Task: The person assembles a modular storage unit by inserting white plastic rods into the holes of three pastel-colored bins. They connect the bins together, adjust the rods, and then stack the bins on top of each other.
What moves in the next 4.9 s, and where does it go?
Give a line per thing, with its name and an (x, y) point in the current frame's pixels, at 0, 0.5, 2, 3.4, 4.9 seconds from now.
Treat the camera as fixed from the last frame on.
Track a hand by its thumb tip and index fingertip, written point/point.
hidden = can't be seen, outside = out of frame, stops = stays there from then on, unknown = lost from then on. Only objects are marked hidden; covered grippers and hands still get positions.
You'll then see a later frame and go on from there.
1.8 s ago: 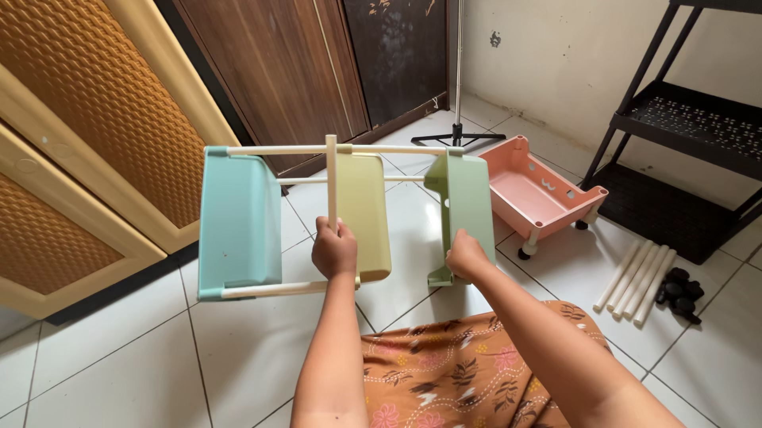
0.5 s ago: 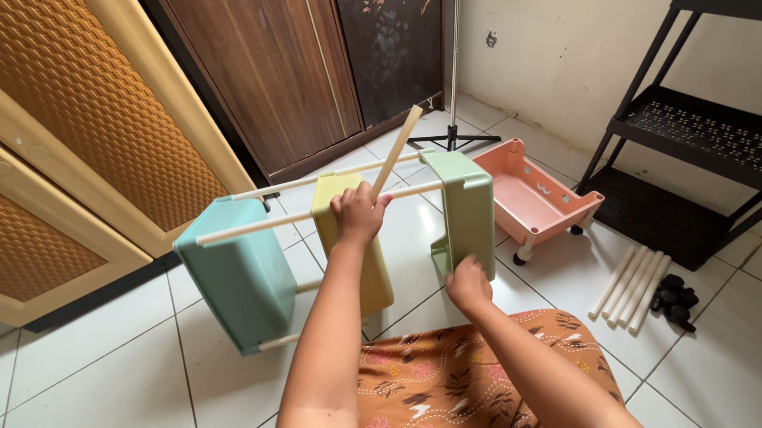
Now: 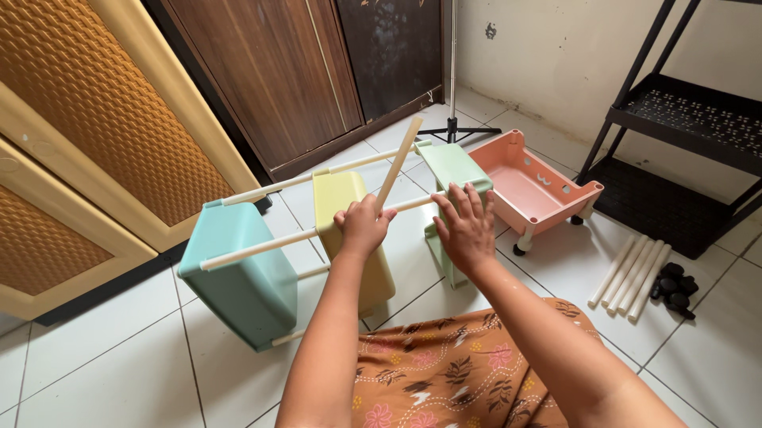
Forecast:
white plastic rod: (395, 170) (404, 180) (613, 262) (598, 264) (598, 264)
white plastic rod: (401, 207) (403, 226) (394, 232) (399, 232) (397, 238)
left hand: (395, 213)/(379, 214) (402, 213)/(384, 219) (577, 250)/(574, 239) (450, 221)/(445, 224) (429, 223)/(412, 222)
right hand: (435, 220)/(436, 195) (433, 217)/(434, 201) (582, 286)/(590, 283) (449, 201)/(445, 190) (448, 198)/(446, 187)

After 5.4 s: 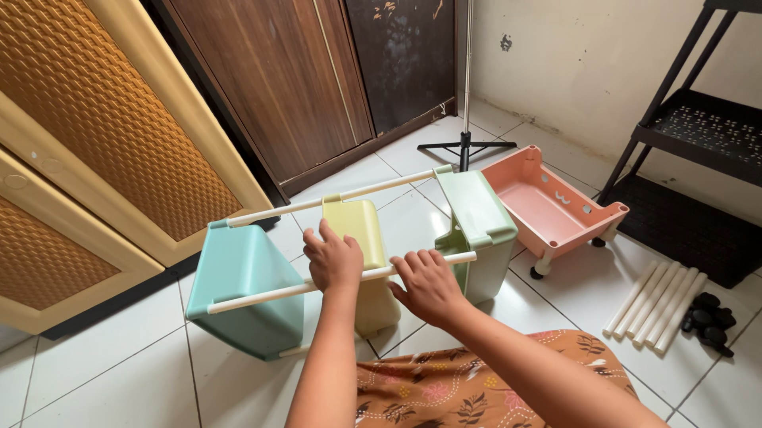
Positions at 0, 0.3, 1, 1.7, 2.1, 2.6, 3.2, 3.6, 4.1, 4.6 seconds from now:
teal and yellow bin rack: (298, 277) (300, 277) (300, 277) (301, 277) (298, 279) (299, 279) (300, 278) (297, 277) (293, 278) (284, 269)
white plastic rod: (417, 265) (419, 266) (419, 266) (423, 269) (420, 268) (424, 268) (430, 264) (439, 250) (517, 201) (607, 229)
left hand: (347, 238)/(323, 223) (345, 238)/(322, 225) (344, 238)/(322, 226) (345, 238)/(323, 226) (343, 238)/(321, 226) (344, 238)/(322, 226) (344, 238)/(322, 225) (344, 237)/(322, 224) (346, 234)/(338, 217) (573, 254)/(587, 238)
right hand: (392, 283)/(398, 262) (385, 278)/(409, 269) (385, 272)/(407, 267) (378, 280)/(405, 279) (372, 283)/(379, 260) (369, 284)/(380, 273) (379, 281)/(385, 270) (401, 234)/(408, 225) (511, 177)/(513, 163) (603, 225)/(599, 217)

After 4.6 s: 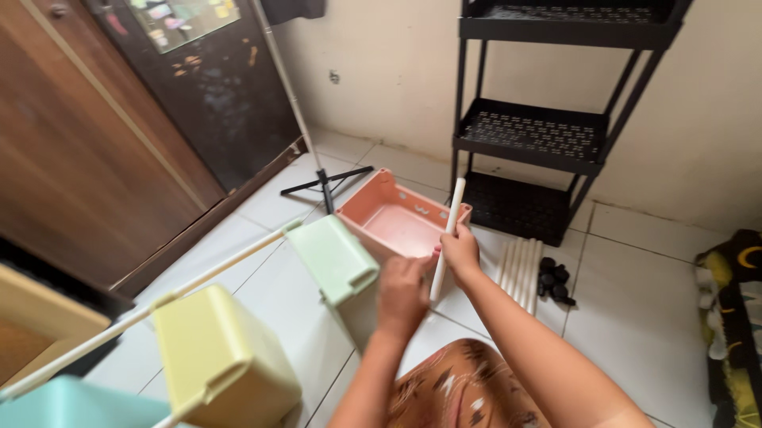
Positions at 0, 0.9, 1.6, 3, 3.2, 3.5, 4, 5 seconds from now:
light green plastic bin: (342, 273) (342, 273) (342, 273) (376, 319) (373, 311) stops
teal and yellow bin rack: (149, 380) (149, 380) (149, 380) outside outside outside outside outside
white plastic rod: (448, 240) (490, 265) (487, 282) stops
white plastic rod: (230, 262) (230, 262) (230, 262) (257, 288) (261, 286) (261, 286) (261, 286) (251, 291)
left hand: (422, 280)/(428, 261) (485, 294)/(481, 286) (367, 256)/(357, 230) (279, 294)/(263, 278) (298, 270)/(291, 261) (301, 264)/(298, 261) (306, 260)/(297, 263) (308, 255)/(291, 278)
right hand: (444, 236)/(440, 228) (488, 290)/(487, 272) (368, 245)/(360, 218) (304, 281)/(300, 254) (309, 275)/(300, 253) (308, 274)/(301, 250) stops

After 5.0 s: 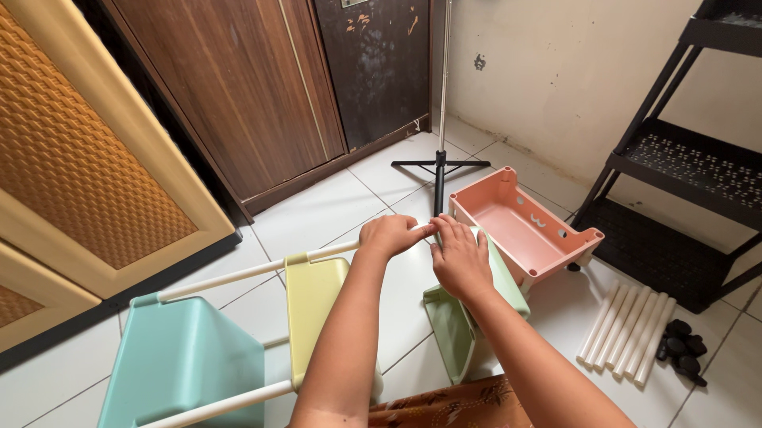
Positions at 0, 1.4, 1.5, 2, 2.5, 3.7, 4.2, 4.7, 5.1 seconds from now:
left hand: (438, 228)/(409, 244) (352, 248)/(356, 244) (350, 245)/(356, 240) (346, 244)/(353, 238) (347, 250)/(353, 235) (339, 246)/(343, 242) (344, 242)/(348, 238) (347, 247)/(347, 229) (338, 248)/(338, 245)

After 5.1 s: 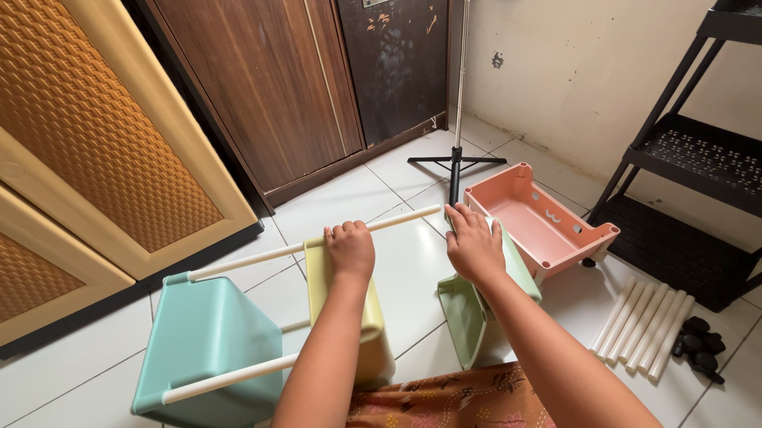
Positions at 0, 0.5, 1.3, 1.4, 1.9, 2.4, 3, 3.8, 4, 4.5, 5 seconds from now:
left hand: (357, 235)/(357, 233) (361, 231)/(360, 234) (357, 233)/(360, 231) (362, 232)/(362, 231) (364, 233)/(365, 233) (367, 232)/(367, 231) (370, 235)/(372, 226) (368, 232)/(370, 227) (369, 232)/(370, 226) (369, 232)/(368, 224) (368, 233)/(360, 233)

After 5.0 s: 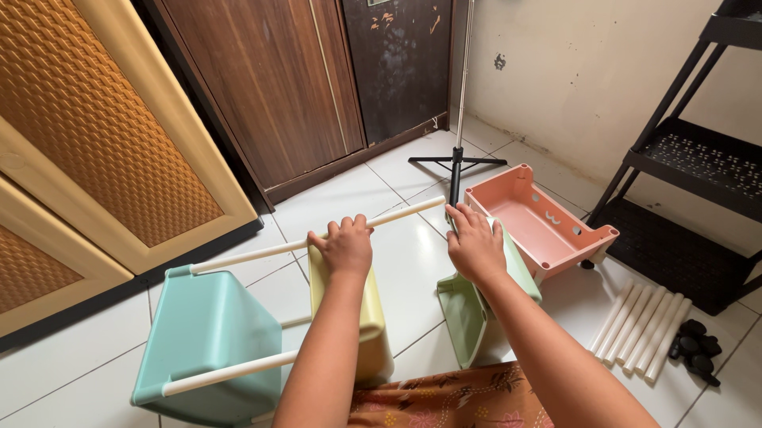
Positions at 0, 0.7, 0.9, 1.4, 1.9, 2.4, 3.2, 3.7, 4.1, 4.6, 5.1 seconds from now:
light green plastic bin: (486, 292) (486, 293) (485, 292) (486, 293) (485, 292) (485, 297) (487, 296) (494, 279) (526, 208) (548, 203) (532, 211)
teal and yellow bin rack: (268, 326) (270, 324) (269, 324) (269, 326) (268, 330) (272, 335) (336, 296) (339, 291) (337, 289) (334, 279) (335, 277)
white plastic rod: (389, 216) (399, 217) (398, 209) (371, 198) (368, 208) (363, 221) (409, 184) (433, 189) (443, 188) (441, 189) (448, 192)
left hand: (369, 230)/(361, 230) (375, 234)/(368, 230) (376, 228)/(368, 227) (369, 223)/(357, 227) (367, 230)/(354, 233) (357, 251)/(348, 254) (412, 214)/(405, 221) (425, 219)/(412, 223) (431, 220)/(418, 224) stops
right hand: (451, 235)/(451, 207) (450, 234)/(450, 207) (451, 234)/(451, 207) (451, 235)/(451, 208) (448, 234)/(453, 215) (454, 262)/(455, 226) (464, 253)/(466, 217) (498, 241)/(495, 206) (594, 199)/(623, 174) (608, 228)/(635, 219) (582, 230)/(603, 226)

